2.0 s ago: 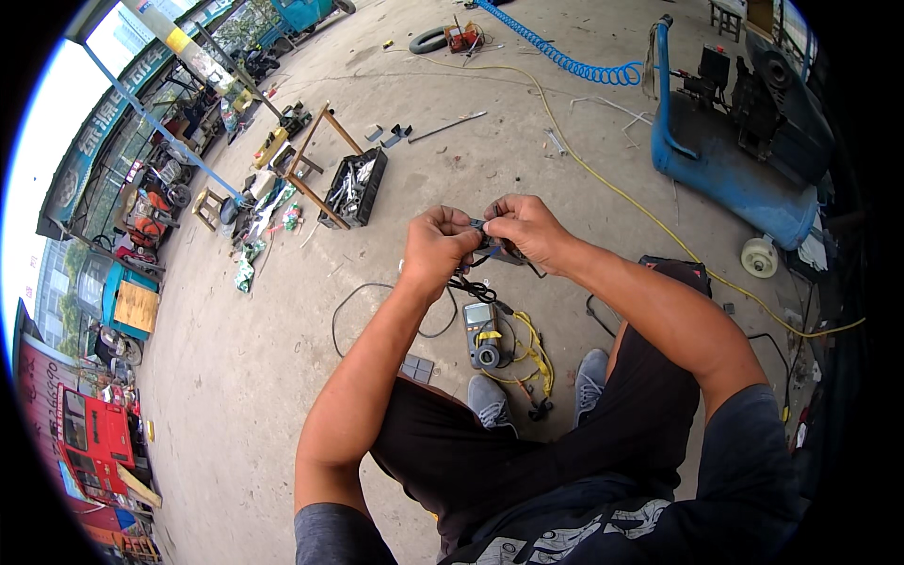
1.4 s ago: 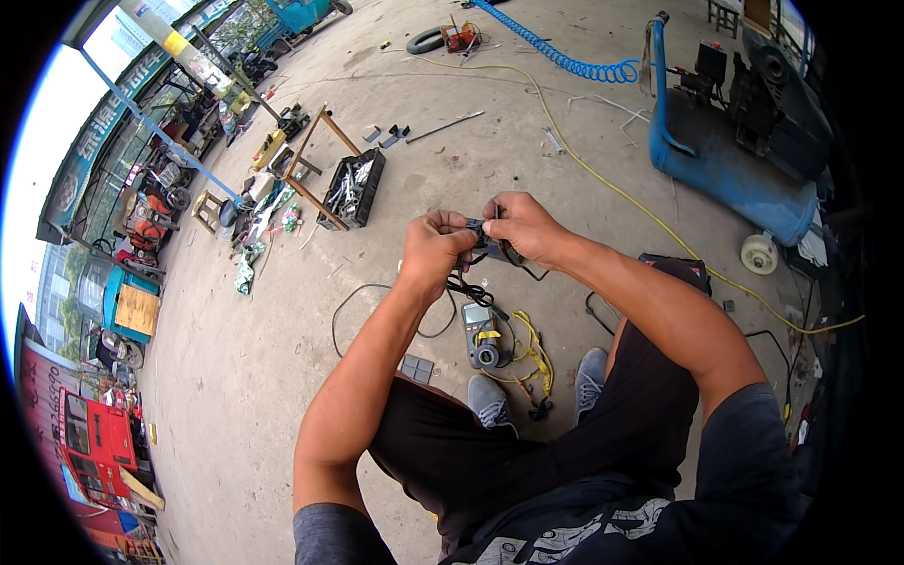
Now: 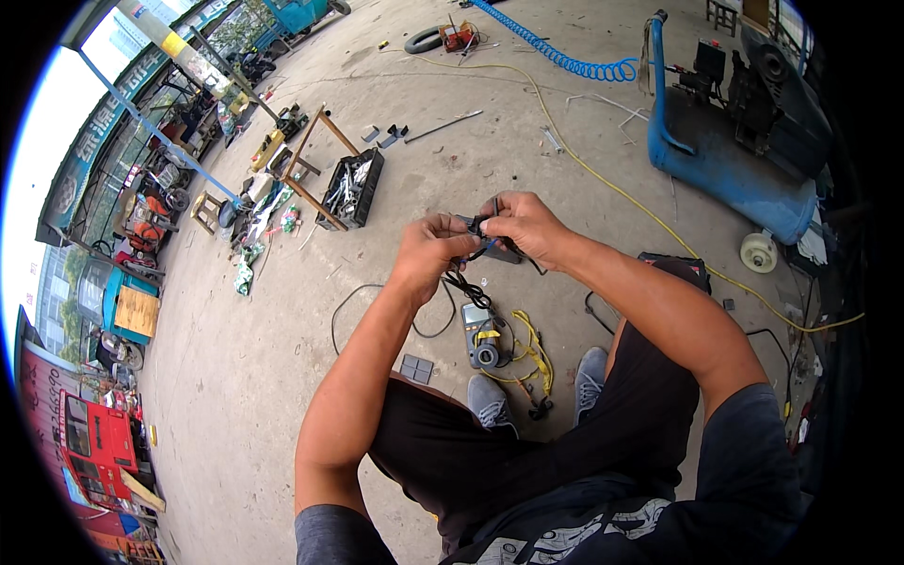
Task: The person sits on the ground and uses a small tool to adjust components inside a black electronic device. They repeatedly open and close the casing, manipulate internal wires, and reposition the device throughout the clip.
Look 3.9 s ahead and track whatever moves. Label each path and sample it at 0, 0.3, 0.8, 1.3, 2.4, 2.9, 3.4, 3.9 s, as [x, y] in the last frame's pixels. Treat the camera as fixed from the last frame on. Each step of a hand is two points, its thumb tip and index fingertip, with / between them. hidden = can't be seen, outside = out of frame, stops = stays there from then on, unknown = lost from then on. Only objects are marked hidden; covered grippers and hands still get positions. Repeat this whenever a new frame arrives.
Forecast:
black bundled power cord with plug: [463, 284] [461, 289] [454, 299] [460, 296] [469, 294] [466, 293] [484, 276] [465, 296]
left hand: [472, 239]/[466, 230] [475, 246]/[475, 240] [473, 249]/[476, 251] [465, 246]/[465, 246] [459, 231]/[466, 239] [471, 238]/[467, 244] [476, 250]/[470, 256] [476, 249]/[468, 256]
right hand: [485, 227]/[483, 220] [487, 229]/[484, 219] [484, 233]/[481, 218] [478, 246]/[476, 220] [491, 247]/[462, 224] [482, 237]/[471, 229] [482, 248]/[474, 231] [489, 251]/[478, 229]

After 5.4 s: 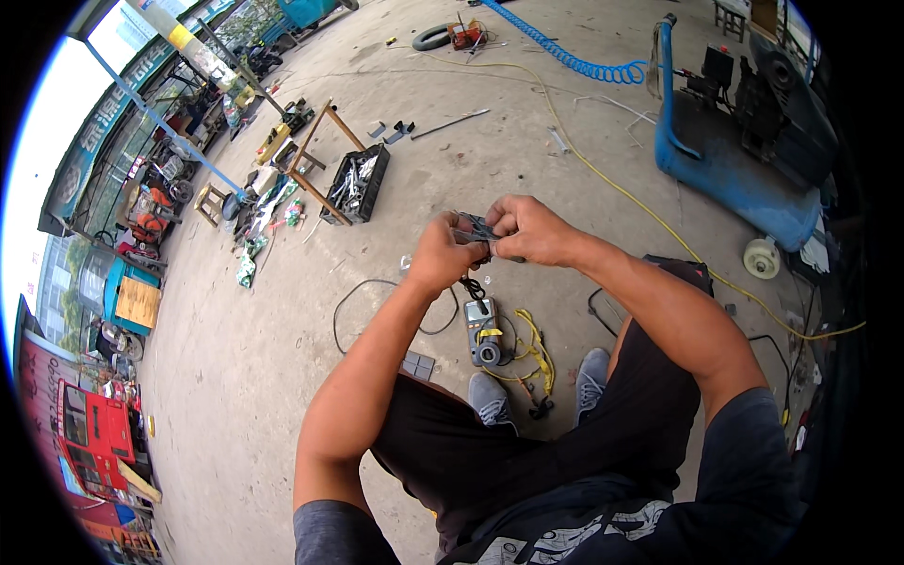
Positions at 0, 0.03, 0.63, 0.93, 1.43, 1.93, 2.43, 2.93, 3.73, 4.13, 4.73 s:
black bundled power cord with plug: [473, 287] [475, 285] [480, 284] [470, 285] [482, 273] [490, 267] [479, 269] [484, 280] [493, 262] [487, 274] [488, 267]
left hand: [485, 250]/[471, 231] [485, 247]/[472, 230] [474, 234]/[478, 231] [476, 234]/[471, 224] [480, 230]/[467, 210] [479, 232]/[478, 207] [480, 224]/[479, 224] [483, 243]/[478, 239] [481, 237]/[476, 232] [471, 228]/[472, 223] [478, 226]/[462, 211]
right hand: [499, 250]/[492, 227] [500, 249]/[493, 225] [500, 248]/[495, 222] [494, 246]/[492, 225] [494, 232]/[494, 231] [497, 223]/[496, 219] [495, 233]/[489, 220] [493, 239]/[490, 227] [496, 232]/[491, 220] stops

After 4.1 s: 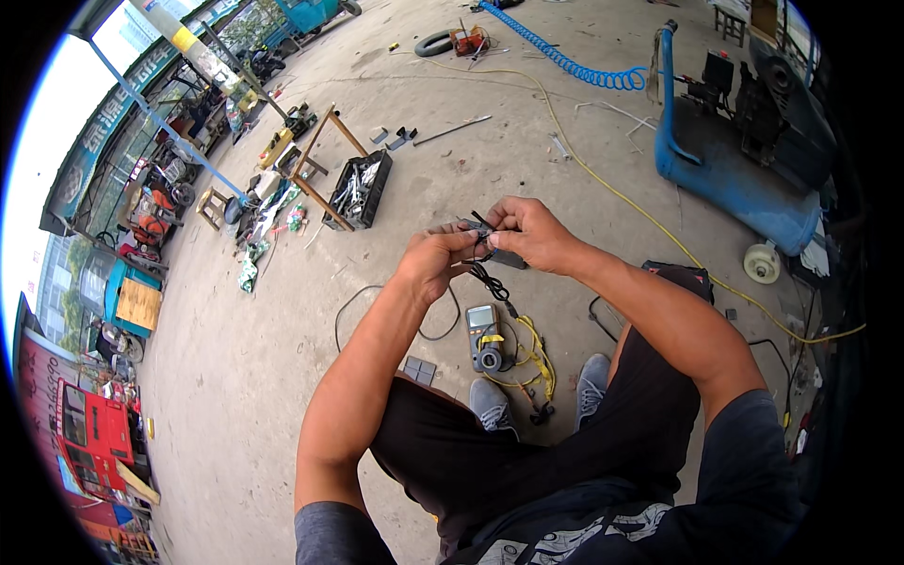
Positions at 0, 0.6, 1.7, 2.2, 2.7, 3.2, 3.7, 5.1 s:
left hand: [472, 234]/[472, 229] [479, 233]/[463, 218] [485, 236]/[486, 235] [481, 244]/[477, 243] [477, 243]/[472, 239] [484, 238]/[477, 229] [503, 241]/[489, 219] [480, 231]/[490, 226]

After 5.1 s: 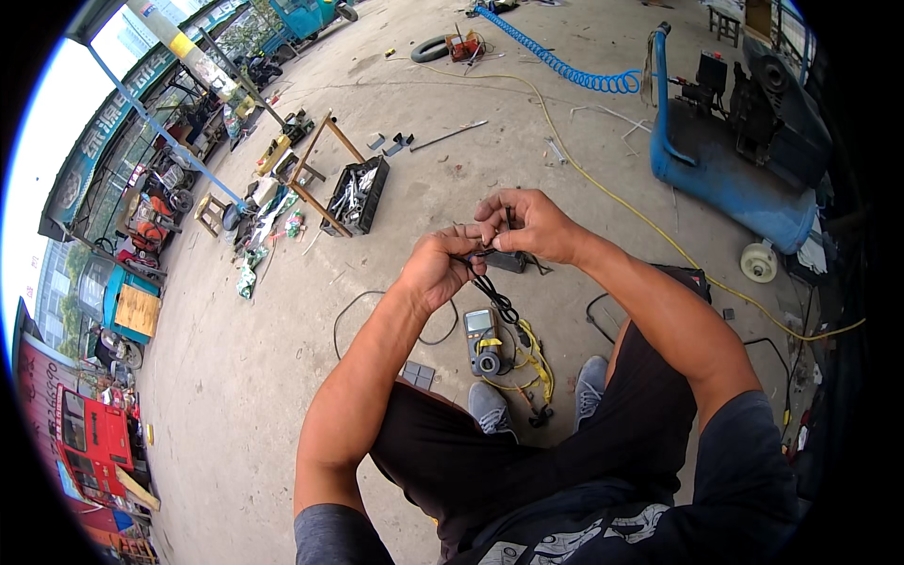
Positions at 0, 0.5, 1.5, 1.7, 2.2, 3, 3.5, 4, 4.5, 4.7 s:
left hand: [477, 236]/[487, 230] [476, 239]/[474, 231] [477, 254]/[473, 248] [476, 253]/[470, 235] [478, 243]/[471, 223] [462, 230]/[471, 227] [472, 236]/[481, 235] [474, 237]/[470, 223] [471, 232]/[463, 214] [473, 227]/[471, 218]
right hand: [500, 245]/[480, 219] [498, 242]/[486, 226] [494, 253]/[484, 241] [496, 250]/[485, 235] [509, 227]/[491, 222] [509, 226]/[493, 220] [503, 235]/[488, 222] [492, 241]/[488, 228] [485, 235]/[491, 247] [490, 229]/[495, 243]

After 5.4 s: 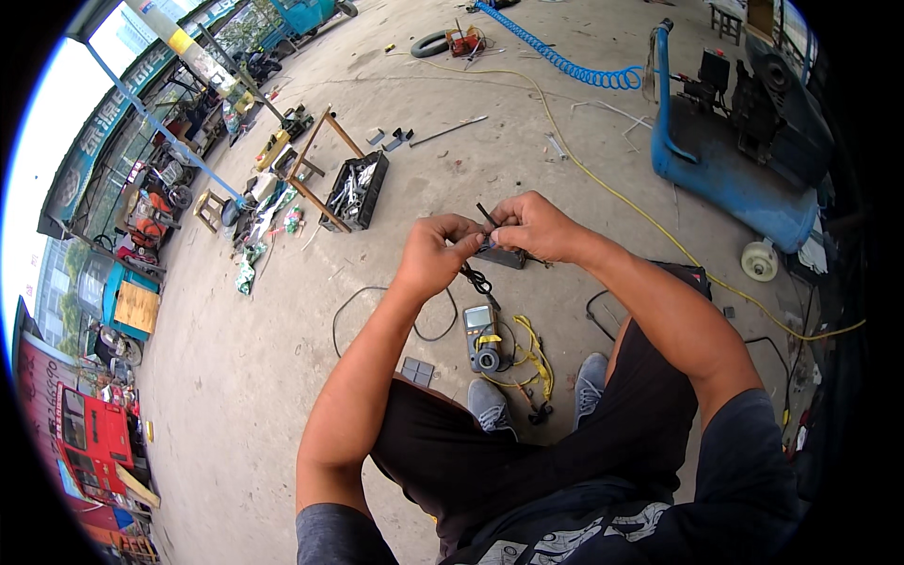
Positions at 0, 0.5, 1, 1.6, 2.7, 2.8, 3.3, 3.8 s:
black bundled power cord with plug: [476, 278] [481, 280] [479, 278] [464, 277] [485, 281] [493, 278] [457, 281] [449, 290]
left hand: [480, 238]/[478, 239] [477, 238]/[472, 237] [460, 214]/[475, 225] [469, 244]/[467, 210] [468, 234]/[478, 235] [467, 232]/[478, 236] [461, 238]/[470, 222] [475, 250]/[475, 235]
right hand: [496, 238]/[489, 234] [496, 234]/[486, 226] [502, 213]/[491, 207] [502, 218]/[491, 218] [500, 235]/[494, 239] [500, 233]/[493, 237] [498, 224]/[491, 227] [499, 233]/[492, 232]

